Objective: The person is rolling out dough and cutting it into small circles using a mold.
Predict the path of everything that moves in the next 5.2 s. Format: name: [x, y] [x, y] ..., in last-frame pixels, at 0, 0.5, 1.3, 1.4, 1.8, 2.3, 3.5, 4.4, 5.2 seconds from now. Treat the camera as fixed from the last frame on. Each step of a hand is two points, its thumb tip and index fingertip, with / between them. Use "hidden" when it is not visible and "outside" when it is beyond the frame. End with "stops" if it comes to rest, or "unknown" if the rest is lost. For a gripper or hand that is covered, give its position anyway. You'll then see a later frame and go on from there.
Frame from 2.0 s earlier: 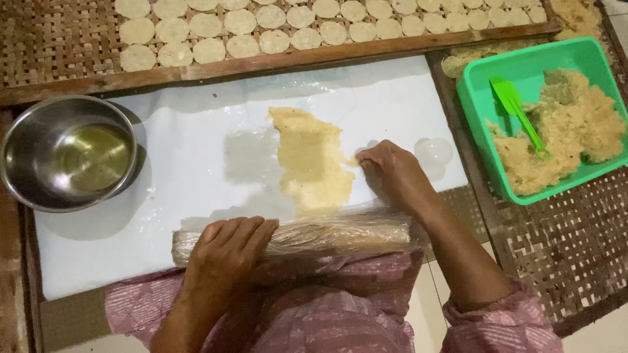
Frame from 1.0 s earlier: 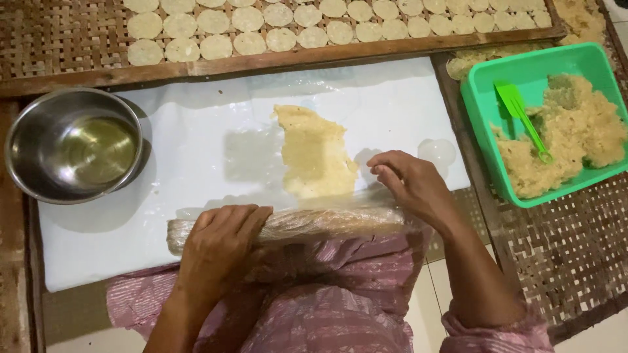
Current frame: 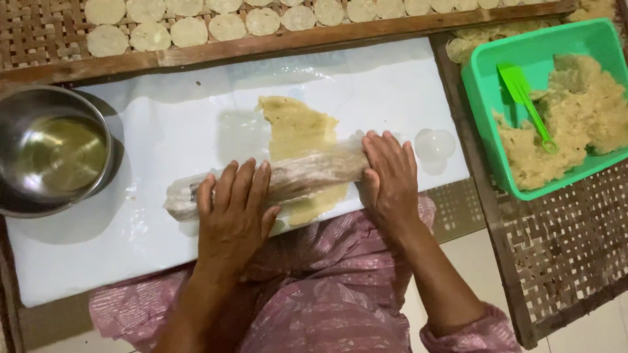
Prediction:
plastic-wrapped wooden rolling pin: [286, 179] [296, 177] [284, 182] [285, 185] [294, 210] [279, 179] [306, 220] [285, 176] [297, 219]
left hand: [278, 206]/[263, 163] [275, 201]/[263, 152] [274, 184]/[248, 151] [274, 192]/[249, 157] [259, 220]/[263, 189] [251, 211]/[224, 173] [278, 232]/[275, 196] [271, 163]/[250, 126] [276, 242]/[260, 195]
right hand: [367, 168]/[367, 139] [357, 193]/[356, 145] [351, 149]/[342, 123] [351, 154]/[347, 125] [355, 195]/[358, 156] [312, 241]/[314, 229] [366, 202]/[365, 181] [336, 129]/[322, 104] [341, 202]/[338, 160]

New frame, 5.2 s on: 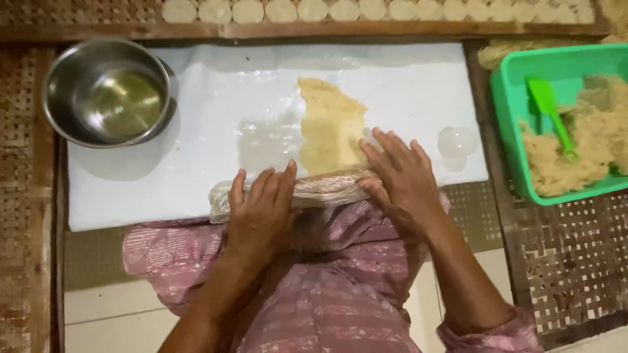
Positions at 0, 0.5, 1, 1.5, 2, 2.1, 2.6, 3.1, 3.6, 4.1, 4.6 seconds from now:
plastic-wrapped wooden rolling pin: [320, 191] [330, 169] [326, 157] [323, 113] [326, 181] [325, 186] [324, 125] [320, 84] [325, 71] [324, 103] [324, 138]
left hand: [296, 213]/[289, 165] [309, 188]/[308, 134] [326, 157]/[300, 103] [299, 66]/[291, 16] [313, 204]/[299, 159] [307, 210]/[304, 163] [319, 127]/[294, 70] [308, 50]/outside [296, 12]/outside [307, 89]/[297, 40] [312, 151]/[296, 106]
right hand: [364, 180]/[366, 141] [384, 188]/[383, 144] [367, 146]/[368, 112] [365, 75]/[361, 55] [362, 195]/[362, 150] [368, 202]/[364, 158] [357, 117]/[362, 80] [363, 53]/[363, 14] [363, 24]/outside [370, 72]/[368, 41] [373, 134]/[383, 99]

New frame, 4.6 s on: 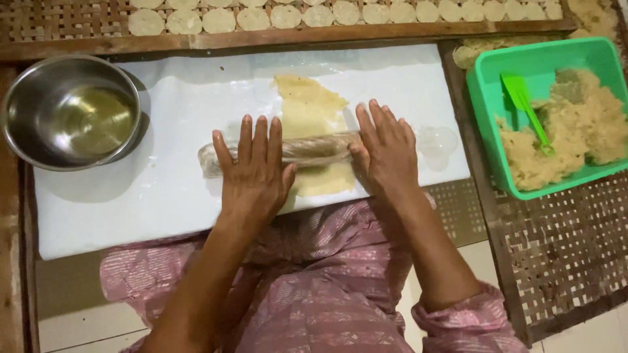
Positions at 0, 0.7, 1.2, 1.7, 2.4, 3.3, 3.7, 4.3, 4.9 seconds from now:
plastic-wrapped wooden rolling pin: [304, 152] [298, 140] [294, 138] [307, 178] [301, 127] [305, 180] [305, 193] [296, 126] [293, 94]
left hand: [294, 166]/[273, 122] [263, 171]/[255, 125] [260, 172]/[251, 126] [261, 190]/[278, 155] [278, 92]/[262, 42] [284, 209]/[277, 174] [271, 230]/[280, 196] [254, 145]/[260, 107] [278, 93]/[258, 40]
right hand: [353, 144]/[361, 109] [386, 168]/[390, 152] [364, 164]/[369, 146] [374, 166]/[372, 149] [359, 82]/[354, 55] [367, 184]/[365, 157] [366, 209]/[371, 178] [362, 136]/[357, 96] [334, 56]/[332, 40]

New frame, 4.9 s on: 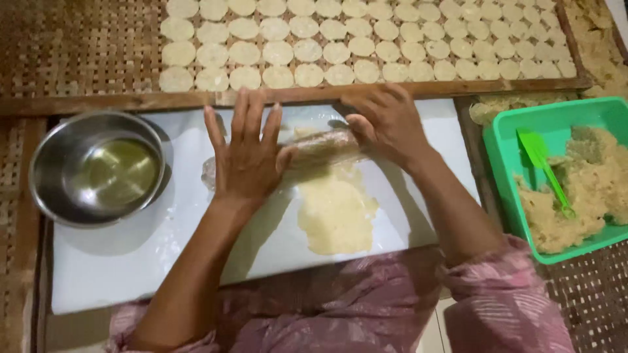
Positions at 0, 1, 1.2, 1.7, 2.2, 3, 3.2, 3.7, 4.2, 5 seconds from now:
plastic-wrapped wooden rolling pin: [308, 154] [304, 179] [305, 187] [326, 210] [326, 236] [328, 175] [330, 180] [325, 214] [333, 241] [319, 153]
left hand: [293, 153]/[277, 107] [308, 186]/[288, 147] [308, 198]/[291, 158] [308, 240]/[313, 207] [294, 245]/[312, 212] [312, 136]/[310, 86] [316, 152]/[308, 102] [317, 208]/[298, 169] [305, 262]/[301, 210] [280, 167]/[283, 135]
right hand: [348, 120]/[346, 103] [364, 143]/[358, 108] [369, 153]/[364, 121] [383, 210]/[390, 174] [380, 261]/[387, 223] [378, 123]/[378, 113] [377, 136]/[372, 119] [381, 188]/[384, 157] [382, 259]/[384, 216] [365, 169]/[377, 130]

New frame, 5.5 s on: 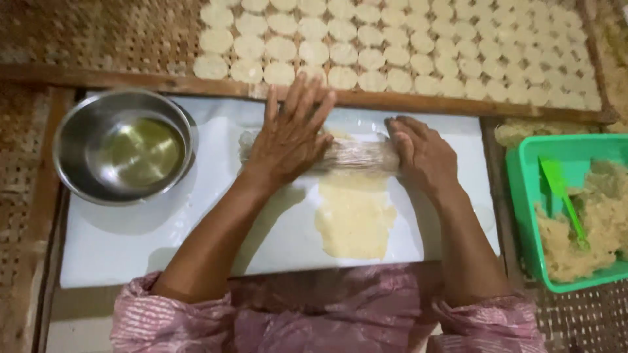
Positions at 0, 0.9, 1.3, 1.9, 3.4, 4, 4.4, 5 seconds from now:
plastic-wrapped wooden rolling pin: [343, 155] [334, 194] [331, 208] [326, 233] [320, 177] [328, 191] [337, 202] [341, 218]
left hand: [333, 137]/[334, 92] [317, 207]/[306, 170] [321, 194]/[302, 157] [312, 240]/[297, 207] [306, 206]/[294, 158] [335, 202]/[312, 163] [343, 229]/[328, 187] [325, 247]/[330, 212]
right hand: [402, 135]/[393, 123] [380, 202]/[379, 177] [381, 176]/[372, 156] [388, 212]/[383, 183] [363, 157]/[362, 135] [386, 138]/[372, 122] [404, 167]/[395, 145] [405, 215]/[419, 184]

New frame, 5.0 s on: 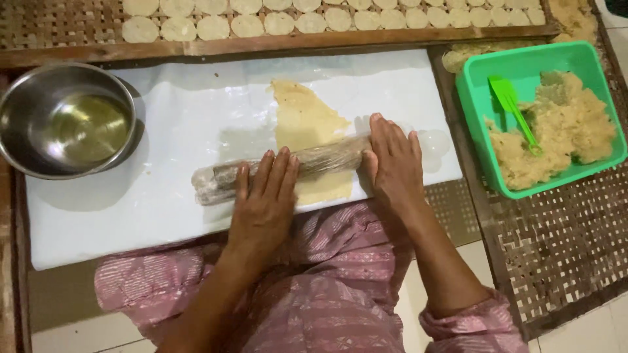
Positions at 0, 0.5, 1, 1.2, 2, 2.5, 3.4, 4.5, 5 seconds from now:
plastic-wrapped wooden rolling pin: [304, 165] [304, 176] [300, 154] [300, 132] [312, 184] [286, 100] [289, 113] [318, 159] [311, 175]
left hand: [293, 196]/[292, 159] [286, 191]/[285, 152] [305, 153]/[281, 101] [294, 100]/[276, 54] [287, 195]/[292, 162] [277, 127]/[263, 81] [291, 98]/[274, 54] [303, 193]/[300, 148] [278, 190]/[289, 150]
right hand: [368, 152]/[377, 118] [362, 200]/[367, 162] [371, 123]/[361, 111] [362, 86]/[359, 84] [367, 193]/[378, 156] [343, 75]/[341, 55] [351, 62]/[339, 64] [372, 175]/[382, 133] [370, 191]/[379, 152]

